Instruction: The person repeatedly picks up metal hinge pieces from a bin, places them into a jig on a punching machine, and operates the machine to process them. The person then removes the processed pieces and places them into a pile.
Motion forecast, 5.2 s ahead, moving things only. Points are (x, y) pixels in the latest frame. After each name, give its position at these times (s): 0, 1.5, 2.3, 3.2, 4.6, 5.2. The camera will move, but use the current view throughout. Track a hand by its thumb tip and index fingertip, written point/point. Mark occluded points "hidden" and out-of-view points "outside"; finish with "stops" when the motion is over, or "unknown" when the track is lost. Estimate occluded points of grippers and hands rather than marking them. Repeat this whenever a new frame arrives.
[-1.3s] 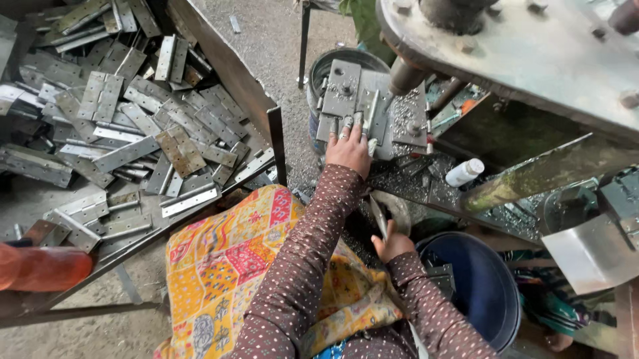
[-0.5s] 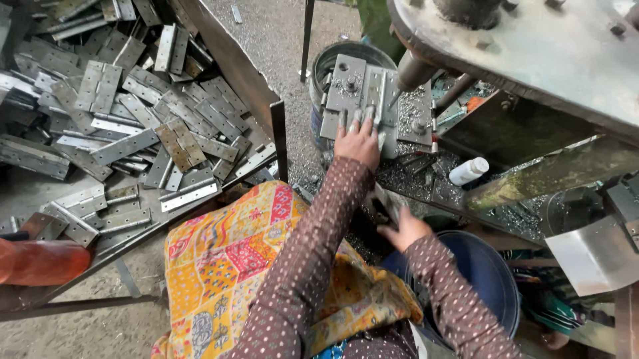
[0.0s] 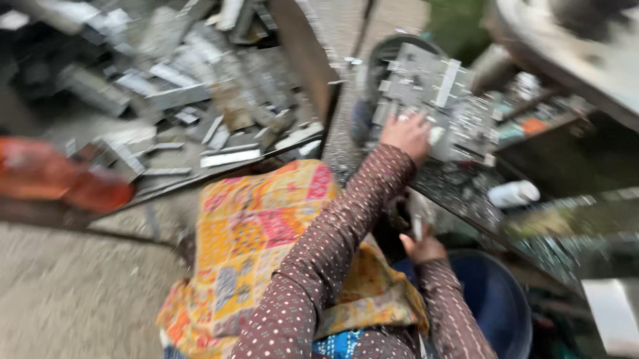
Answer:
metal machine lever handle: (416, 214) (425, 207) (426, 211) (427, 209) (410, 219) (439, 217)
steel butt hinge: (447, 83) (447, 83) (447, 83) (459, 72) hidden hidden
tarnished brownish steel hinge: (232, 104) (394, 103) (430, 140) (439, 117) (447, 86) (436, 162)
left hand: (420, 135)/(420, 126) (374, 123)/(372, 103) (427, 172)/(418, 154) (425, 147)/(421, 139) (431, 121)/(430, 113) (426, 179)/(429, 165)
right hand: (403, 235)/(426, 226) (412, 225)/(439, 216) (413, 226)/(442, 212) (413, 228)/(437, 220) (401, 234)/(423, 227) (446, 211)/(469, 202)

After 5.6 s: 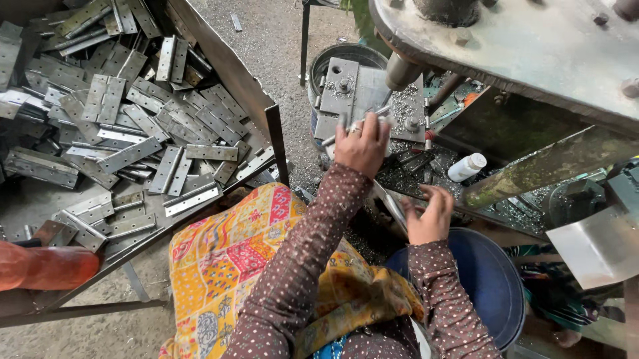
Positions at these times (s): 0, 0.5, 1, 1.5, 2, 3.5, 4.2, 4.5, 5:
tarnished brownish steel hinge: (357, 128) (375, 126) (357, 98) (364, 111) (369, 105) (375, 97) (372, 81) (377, 78) (375, 87)
left hand: (383, 132)/(381, 124) (371, 152)/(366, 136) (356, 138)/(349, 120) (362, 134)/(352, 123) (367, 137)/(363, 125) (371, 133)/(367, 124) (369, 119)/(366, 111) (373, 120)/(371, 117) (371, 130)/(369, 127)
right hand: (402, 199)/(422, 188) (393, 209)/(409, 194) (375, 232)/(395, 214) (380, 222)/(403, 204) (378, 224)/(398, 214) (380, 223)/(402, 206) (380, 224)/(401, 211) (383, 223)/(403, 212) (377, 232)/(396, 220)

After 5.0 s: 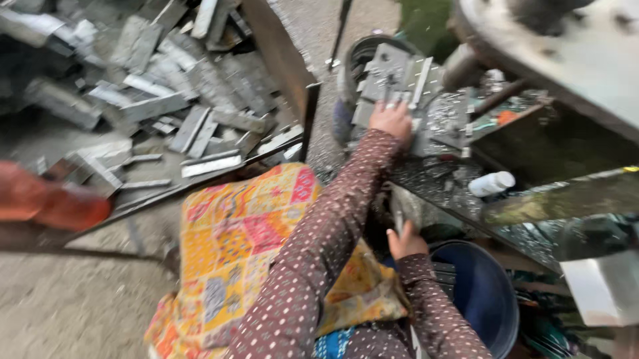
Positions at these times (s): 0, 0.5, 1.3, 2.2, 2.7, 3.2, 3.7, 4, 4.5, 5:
metal machine lever handle: (398, 212) (411, 203) (410, 203) (398, 202) (391, 209) (394, 204) (387, 209) (396, 205) (392, 208) (390, 206)
tarnished brownish steel hinge: (420, 84) (415, 79) (415, 79) (415, 79) (424, 65) hidden hidden hidden hidden hidden
steel butt hinge: (241, 121) (212, 97) (231, 110) (411, 125) (414, 112) (413, 99) (411, 103) (413, 105) (418, 92) (420, 72)
left hand: (407, 127)/(405, 123) (248, 119)/(253, 107) (238, 123)/(241, 108) (394, 157)/(393, 142) (395, 143)/(393, 129) (396, 132)/(393, 122) (393, 131)/(391, 123) (395, 134)/(395, 123) (401, 128)/(402, 117) (400, 113)/(400, 109)
right hand: (387, 229)/(407, 221) (400, 223)/(423, 221) (399, 224)/(419, 222) (388, 222)/(412, 209) (383, 229)/(402, 219) (383, 227)/(403, 223) (381, 225)/(400, 217) (388, 223)/(411, 210) (383, 224)/(406, 216) (379, 225)/(403, 217)

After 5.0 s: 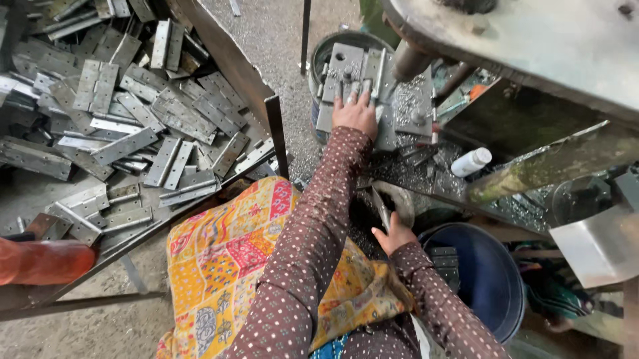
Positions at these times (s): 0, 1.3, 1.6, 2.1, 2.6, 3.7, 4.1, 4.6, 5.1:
metal machine lever handle: (380, 208) (396, 204) (382, 207) (389, 201) (389, 199) (393, 196) (387, 201) (382, 209) (388, 202)
steel butt hinge: (379, 74) (375, 128) (369, 102) (367, 97) (366, 98) (379, 94) (377, 92) (379, 88) (380, 72)
left hand: (370, 116)/(370, 112) (370, 151)/(363, 131) (367, 127)/(361, 116) (368, 102)/(360, 84) (358, 107)/(356, 90) (374, 126)/(372, 116) (373, 126)/(371, 116) (375, 133)/(375, 123) (373, 115)/(378, 102)
right hand: (373, 229)/(395, 216) (405, 197)/(416, 191) (377, 224)/(398, 207) (382, 225)/(405, 208) (381, 222)/(404, 204) (384, 220)/(406, 205) (381, 223)/(404, 206) (376, 232)/(396, 215) (380, 225)/(400, 214)

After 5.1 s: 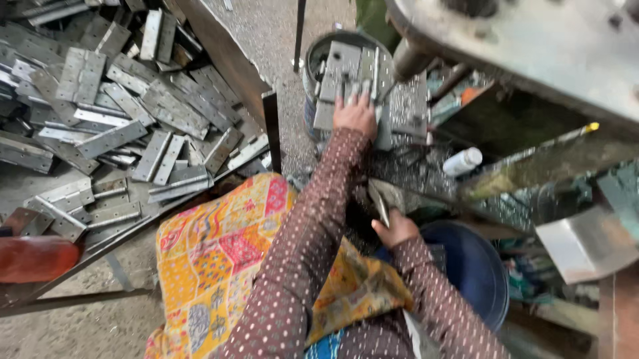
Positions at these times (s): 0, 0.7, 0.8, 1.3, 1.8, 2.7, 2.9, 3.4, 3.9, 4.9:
metal machine lever handle: (379, 203) (377, 213) (379, 210) (384, 201) (385, 202) (384, 201) (386, 200) (382, 202) (382, 205) (374, 216)
shiny steel butt hinge: (180, 184) (180, 184) (180, 184) (175, 194) (180, 189) (185, 195) (175, 190) (321, 114) (366, 131) (368, 121)
left hand: (368, 117)/(372, 104) (369, 129)/(369, 121) (355, 134)/(356, 124) (189, 210)/(183, 191) (176, 207)/(170, 188) (168, 209)/(165, 196) (158, 202)/(157, 193) (327, 144)/(318, 123) (362, 165)/(356, 150) (361, 150)/(360, 139)

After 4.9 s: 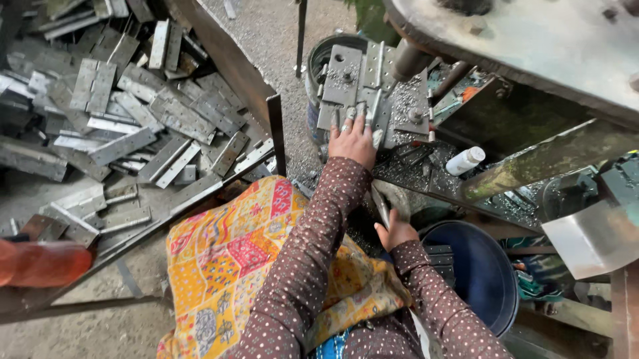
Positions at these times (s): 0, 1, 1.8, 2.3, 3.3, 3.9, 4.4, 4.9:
metal machine lever handle: (381, 207) (385, 198) (383, 201) (376, 206) (401, 204) (398, 201) (399, 200) (379, 201)
shiny steel butt hinge: (373, 112) (379, 83) (377, 75) (377, 75) (377, 123) (388, 148) (360, 116) (371, 111)
left hand: (368, 141)/(366, 131) (374, 118)/(372, 109) (372, 111)/(371, 102) (369, 105)/(367, 103) (366, 152)/(366, 128) (386, 152)/(380, 148) (365, 140)/(354, 122) (365, 141)/(359, 124)
right hand: (376, 226)/(393, 212) (378, 219)/(400, 200) (377, 221)/(397, 212) (372, 224)/(390, 212) (414, 188)/(427, 180) (419, 185)/(430, 179) (418, 187)/(428, 180) (376, 215)/(394, 201)

